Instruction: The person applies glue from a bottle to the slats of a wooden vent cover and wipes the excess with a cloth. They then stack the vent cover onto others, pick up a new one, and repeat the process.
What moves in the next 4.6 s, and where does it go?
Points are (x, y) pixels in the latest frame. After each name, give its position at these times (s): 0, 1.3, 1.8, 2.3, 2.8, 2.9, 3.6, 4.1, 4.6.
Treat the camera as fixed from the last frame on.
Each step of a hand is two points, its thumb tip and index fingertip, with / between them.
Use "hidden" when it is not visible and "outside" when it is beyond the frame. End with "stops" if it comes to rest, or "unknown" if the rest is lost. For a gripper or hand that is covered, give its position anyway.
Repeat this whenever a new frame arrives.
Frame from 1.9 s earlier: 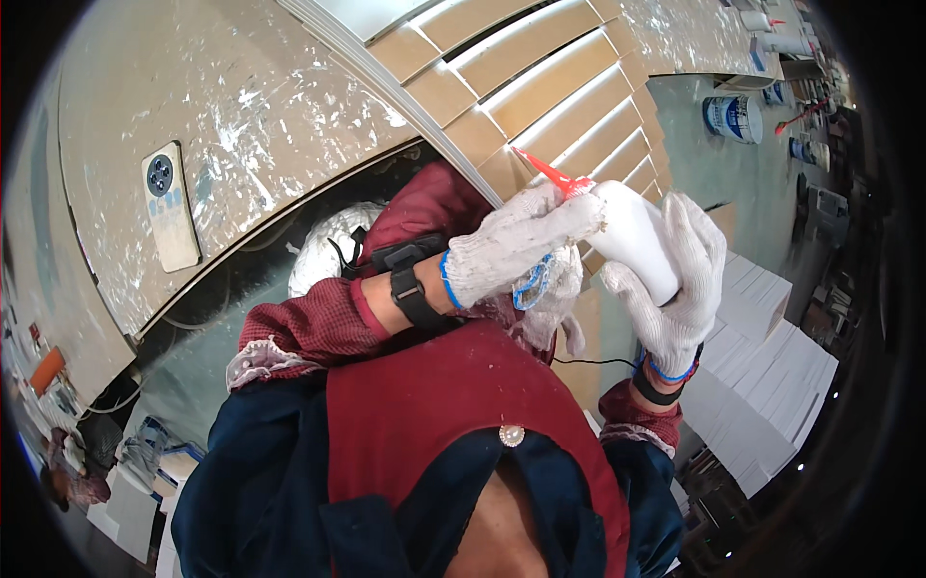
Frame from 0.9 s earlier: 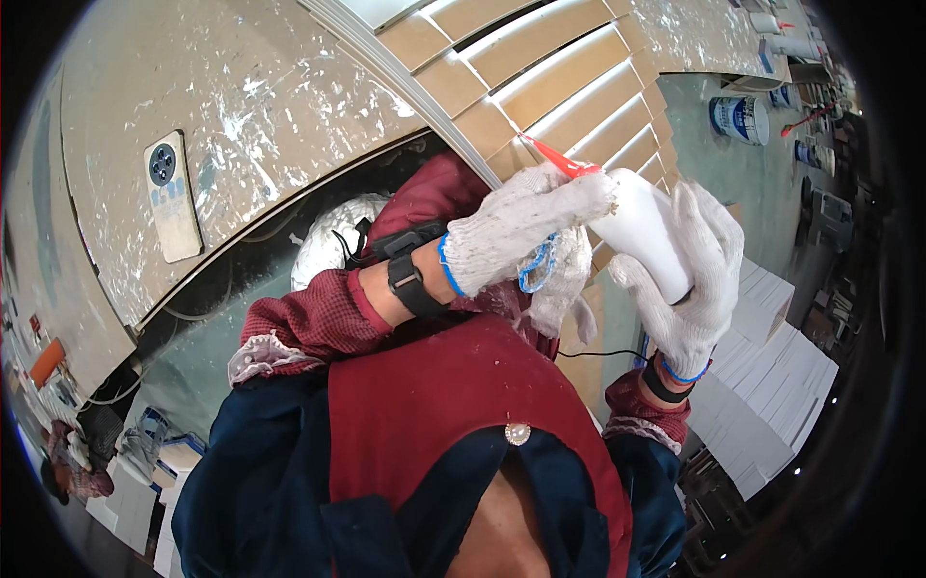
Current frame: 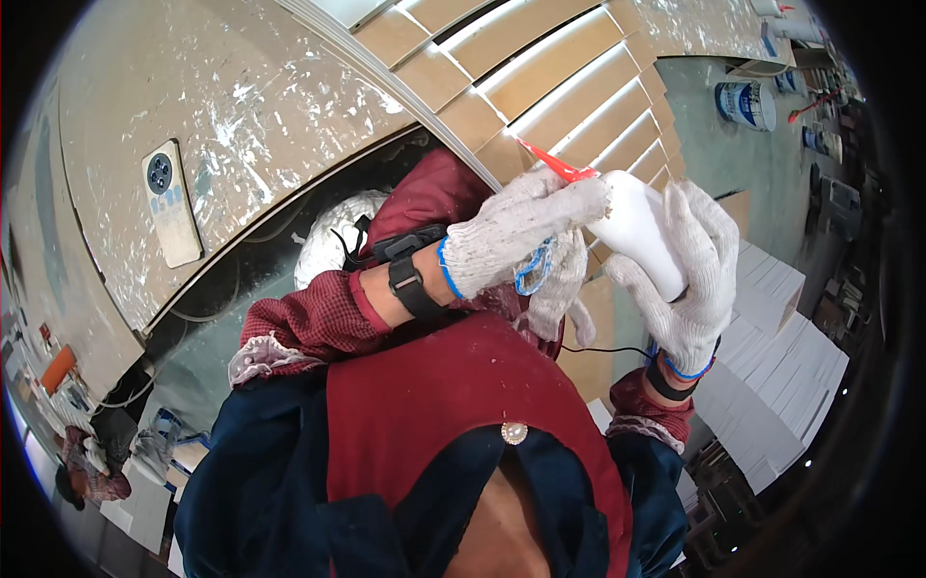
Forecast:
white glue bottle with red nozzle: (631, 225) (635, 265) (637, 281) (635, 281) (638, 303) (635, 299) (636, 309) (640, 298) (635, 292)
white cloth rag with blue trim: (556, 285) (560, 312) (565, 322) (563, 322) (568, 336) (568, 333) (566, 334) (572, 334) (567, 326)
left hand: (594, 196)/(595, 201) (606, 236)/(610, 238) (609, 256)/(611, 257) (607, 256)/(608, 254) (615, 288)/(609, 297) (614, 276)/(611, 283) (603, 302)/(602, 297) (620, 281)/(614, 289) (613, 268)/(609, 273)
right hand: (614, 270)/(669, 196) (625, 301)/(664, 252) (631, 314)/(664, 275) (631, 316)/(660, 279) (627, 336)/(664, 301) (626, 331)/(663, 296) (628, 342)/(659, 310) (626, 330)/(664, 300) (629, 322)/(657, 290)

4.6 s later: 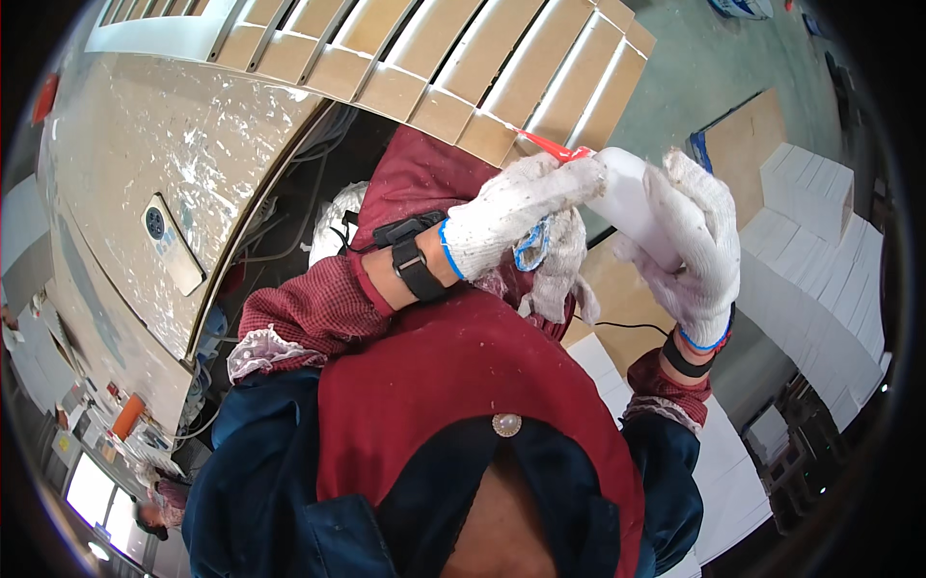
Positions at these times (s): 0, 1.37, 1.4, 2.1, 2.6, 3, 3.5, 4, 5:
white glue bottle with red nozzle: (629, 197) (656, 224) (656, 223) (670, 242) (672, 254) (667, 235) (666, 238) (670, 251) (160, 142)
white cloth rag with blue trim: (554, 263) (594, 279) (594, 279) (602, 290) (599, 303) (599, 290) (600, 291) (599, 307) (189, 202)
left hand: (587, 173)/(595, 185) (621, 224)/(626, 208) (621, 225)/(626, 210) (647, 252)/(648, 258) (653, 236)/(641, 254) (644, 219)/(639, 244) (640, 220)/(647, 231) (647, 252)/(654, 242) (155, 154)/(139, 145)
right hand: (640, 242)/(648, 180) (641, 252)/(694, 205) (641, 252)/(694, 204) (655, 267)/(706, 223) (651, 274)/(713, 243) (648, 255)/(702, 215) (648, 259)/(703, 217) (650, 275)/(714, 240) (559, 228)/(580, 156)

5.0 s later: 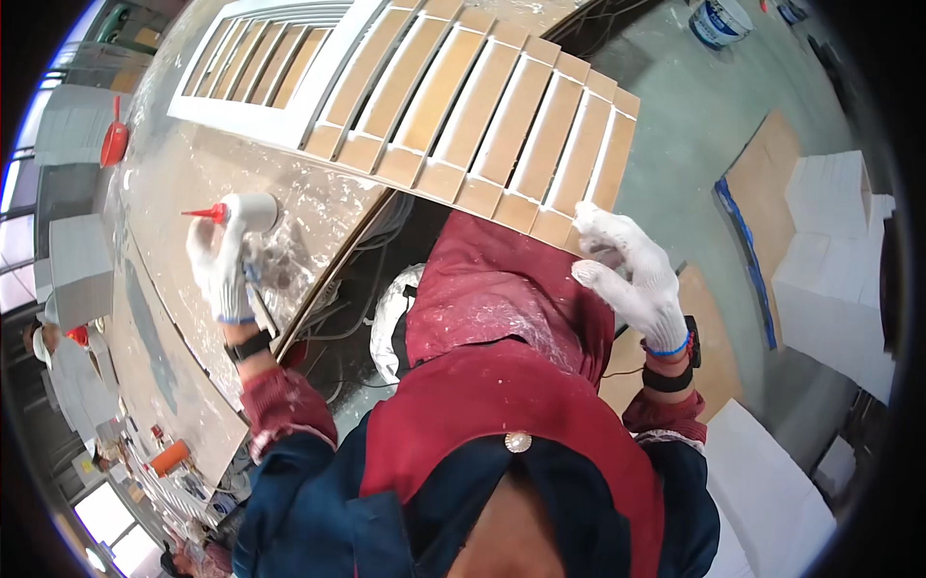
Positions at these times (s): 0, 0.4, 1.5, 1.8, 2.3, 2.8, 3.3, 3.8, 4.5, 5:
white cloth rag with blue trim: (269, 267) (496, 272) (590, 229) (629, 214) (567, 324) (584, 135) (595, 95) (522, 290) (555, 191) (516, 122)
left hand: (240, 221)/(223, 212) (458, 221)/(501, 221) (432, 171)/(445, 171) (432, 174)/(445, 170) (433, 170)/(447, 166) (436, 177)/(448, 171) (430, 183)/(440, 176) (434, 186)/(438, 179) (423, 190)/(429, 183) (372, 170)/(400, 169)
right hand: (580, 275)/(588, 214) (497, 306)/(507, 221) (606, 238)/(585, 220) (645, 216)/(631, 184) (594, 301)/(564, 286) (599, 149)/(580, 125) (608, 102)/(592, 78) (548, 278)/(517, 262) (575, 200)/(547, 170) (529, 125)/(507, 109)

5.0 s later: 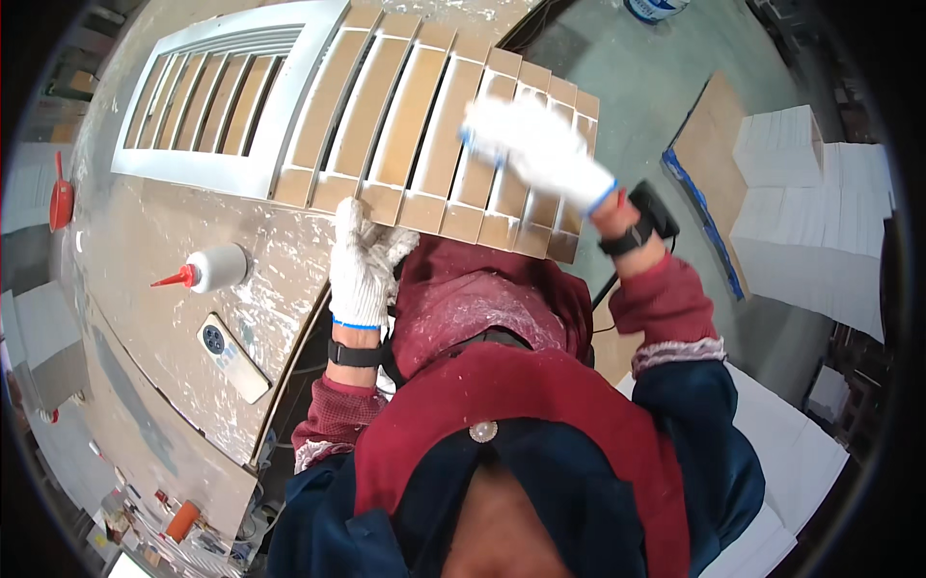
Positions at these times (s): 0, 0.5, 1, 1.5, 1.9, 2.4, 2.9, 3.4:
white cloth rag with blue trim: (483, 140) (497, 51) (436, 290) (408, 110) (390, 43) (356, 300) (323, 103) (315, 23)
left hand: (344, 207)/(369, 199) (293, 221)/(266, 205) (243, 173)/(242, 172) (244, 178)/(232, 189) (245, 177)/(236, 189) (249, 175)/(240, 190) (265, 183)/(247, 179) (257, 176)/(239, 183)
right hand: (497, 143)/(473, 128) (517, 53)/(490, 32) (450, 260)/(421, 254) (426, 111)/(406, 100) (409, 59)/(380, 49) (368, 244)/(343, 248) (343, 102)/(318, 94) (333, 8)/(311, 1)

